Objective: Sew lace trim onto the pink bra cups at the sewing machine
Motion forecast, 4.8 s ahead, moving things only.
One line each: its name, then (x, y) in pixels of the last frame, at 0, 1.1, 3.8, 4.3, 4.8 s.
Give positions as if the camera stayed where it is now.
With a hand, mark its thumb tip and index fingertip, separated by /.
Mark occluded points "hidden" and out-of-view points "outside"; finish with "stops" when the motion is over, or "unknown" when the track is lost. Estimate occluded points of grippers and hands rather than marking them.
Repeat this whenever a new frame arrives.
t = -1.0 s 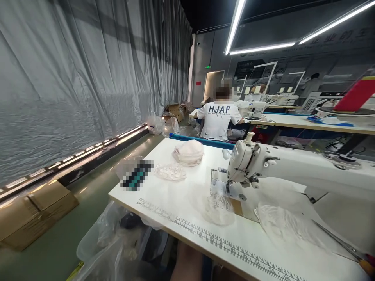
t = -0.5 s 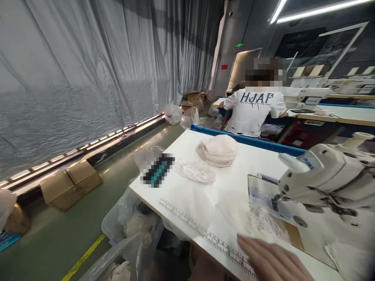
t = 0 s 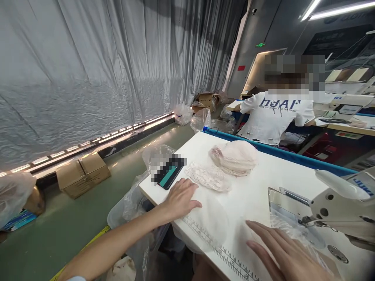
sheer pale mesh cup piece: (206, 220) outside (203, 177) (210, 177) (210, 177)
lace-covered bra cup piece: (281, 230) (281, 230) (281, 230) (281, 230) (281, 273)
left hand: (200, 205)/(199, 194) (246, 277)/(238, 276) (212, 167)/(207, 167) (264, 224)/(278, 222) outside/(293, 277)
right hand: (243, 240)/(240, 221) (254, 267)/outside unknown

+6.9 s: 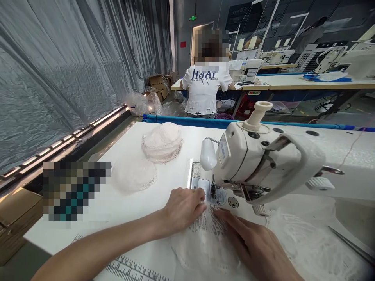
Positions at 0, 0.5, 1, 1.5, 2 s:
lace-covered bra cup piece: (202, 238) (199, 238) (206, 241) (209, 215) (217, 214)
left hand: (202, 203)/(201, 201) (205, 199)/(204, 206) (209, 215)/(202, 215) (210, 194)/(206, 194) (227, 266)/(217, 228)
right hand: (232, 224)/(214, 213) (233, 231)/(214, 221) (237, 231)/(218, 220) (222, 225)/(220, 200) (237, 240)/(225, 244)

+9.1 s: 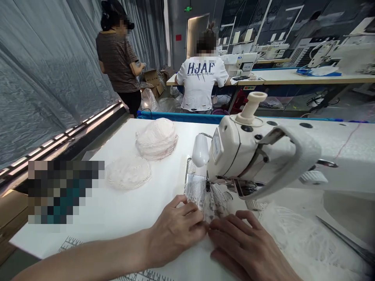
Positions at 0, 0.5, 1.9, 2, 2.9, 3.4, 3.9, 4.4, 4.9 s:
lace-covered bra cup piece: (208, 205) (203, 186) (203, 186) (203, 186) (201, 177) (176, 258) outside outside outside
left hand: (204, 223)/(208, 225) (205, 205)/(211, 199) (204, 202)/(205, 203) (203, 202)/(206, 202) (206, 201)/(203, 181) (183, 221)/(184, 205) outside unknown
right hand: (214, 242)/(211, 238) (216, 212)/(212, 194) (223, 223)/(216, 204) (222, 220)/(216, 206) (227, 209)/(219, 199) (197, 238)/(202, 210) outside unknown

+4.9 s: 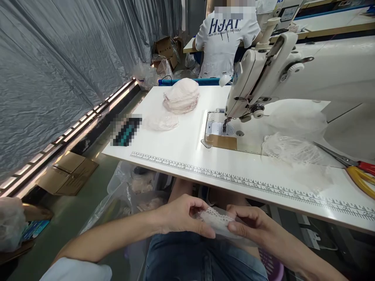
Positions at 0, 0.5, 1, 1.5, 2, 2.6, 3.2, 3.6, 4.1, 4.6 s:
lace-covered bra cup piece: (218, 224) (216, 229) (217, 225) (219, 226) (219, 229) (222, 227) (215, 221) (214, 220) (213, 213) (222, 160)
left hand: (219, 240)/(216, 221) (220, 225)/(210, 226) (216, 237)/(211, 228) (211, 231)/(211, 225) (227, 226)/(217, 230) (221, 227)/(215, 225) (214, 227)/(207, 218) (215, 211)/(208, 217) (212, 204)/(207, 208) (224, 145)/(215, 149)
right hand: (225, 223)/(232, 234) (231, 225)/(233, 241) (226, 225)/(237, 236) (225, 229)/(235, 238) (227, 229)/(233, 240) (227, 228)/(235, 237) (222, 227)/(232, 233) (218, 221)/(227, 229) (216, 207)/(226, 219) (230, 153)/(244, 176)

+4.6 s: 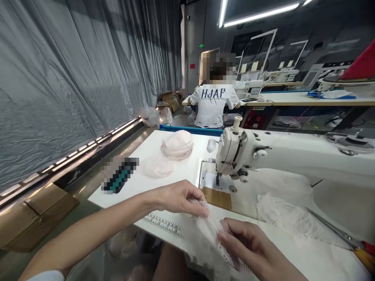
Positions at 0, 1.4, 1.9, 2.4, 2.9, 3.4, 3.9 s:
lace-covered bra cup piece: (211, 236) (208, 192) (209, 187) (209, 187) (210, 175) (203, 173) (201, 169)
left hand: (212, 217)/(204, 217) (212, 178)/(210, 180) (210, 181)/(210, 186) unknown
right hand: (218, 230)/(236, 263) (227, 196)/(217, 199) (223, 199)/(218, 191) (225, 193)/(221, 185) stops

